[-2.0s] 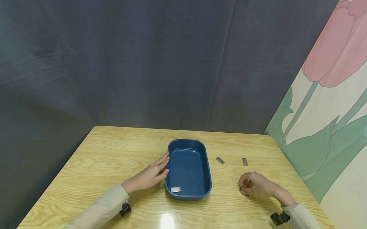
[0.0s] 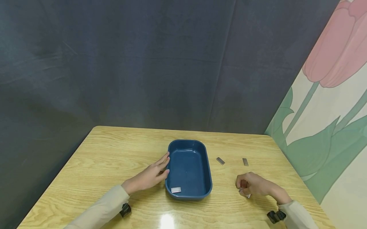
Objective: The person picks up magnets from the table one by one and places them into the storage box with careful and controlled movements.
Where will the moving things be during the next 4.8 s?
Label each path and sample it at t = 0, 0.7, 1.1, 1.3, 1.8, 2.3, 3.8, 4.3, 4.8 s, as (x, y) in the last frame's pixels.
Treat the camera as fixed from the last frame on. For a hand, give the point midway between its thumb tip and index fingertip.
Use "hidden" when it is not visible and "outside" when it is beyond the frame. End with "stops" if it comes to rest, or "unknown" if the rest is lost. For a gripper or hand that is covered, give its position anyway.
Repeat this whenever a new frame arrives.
small gray rectangular magnet: (247, 194) (247, 194) (247, 194) (246, 194) (245, 193) (243, 192) (238, 187) (236, 186) (233, 184)
right hand: (243, 192) (243, 192) (242, 191) (242, 191) (241, 190) (240, 189) (235, 184) (234, 183) (232, 182)

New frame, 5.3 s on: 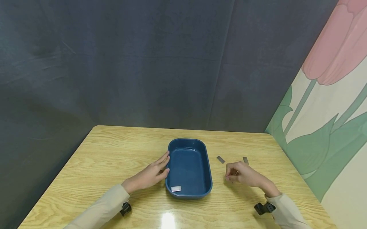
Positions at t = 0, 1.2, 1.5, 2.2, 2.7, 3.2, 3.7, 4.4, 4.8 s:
small gray rectangular magnet: (230, 181) (224, 176) (224, 175) (221, 173) (220, 171) (217, 169) (215, 168) (211, 168) (209, 169)
right hand: (230, 179) (227, 176) (226, 175) (224, 172) (223, 170) (221, 168) (217, 166) (213, 166) (211, 167)

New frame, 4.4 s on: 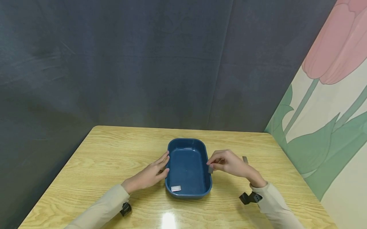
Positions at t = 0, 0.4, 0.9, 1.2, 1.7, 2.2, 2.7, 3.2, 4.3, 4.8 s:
small gray rectangular magnet: (210, 169) (209, 169) (207, 170) (206, 171) (204, 173) (203, 176) (202, 179) (200, 183) stops
right hand: (213, 166) (211, 167) (209, 169) (208, 170) (206, 173) (206, 174) (204, 177) (202, 180) stops

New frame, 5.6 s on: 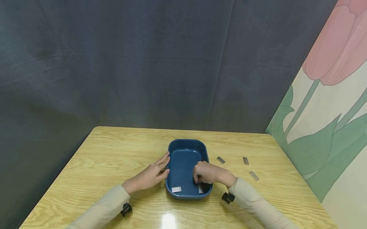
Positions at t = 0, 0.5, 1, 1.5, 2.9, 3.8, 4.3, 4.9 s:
right hand: (201, 181) (201, 181) (201, 181) (201, 181) (200, 180) (203, 175) stops

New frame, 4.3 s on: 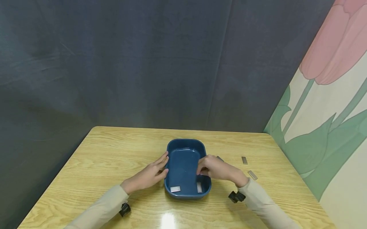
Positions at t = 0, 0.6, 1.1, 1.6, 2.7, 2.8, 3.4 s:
right hand: (203, 174) (204, 172) (205, 172) (206, 171) (211, 170) (211, 170) (215, 170)

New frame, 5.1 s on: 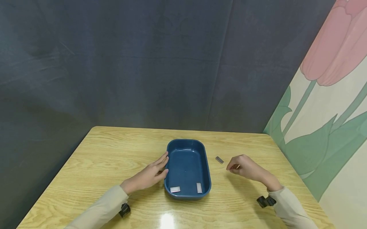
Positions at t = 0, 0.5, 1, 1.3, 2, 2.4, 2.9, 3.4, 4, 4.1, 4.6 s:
right hand: (233, 171) (237, 170) (240, 168) (243, 168) (250, 171) (251, 173) (251, 174) stops

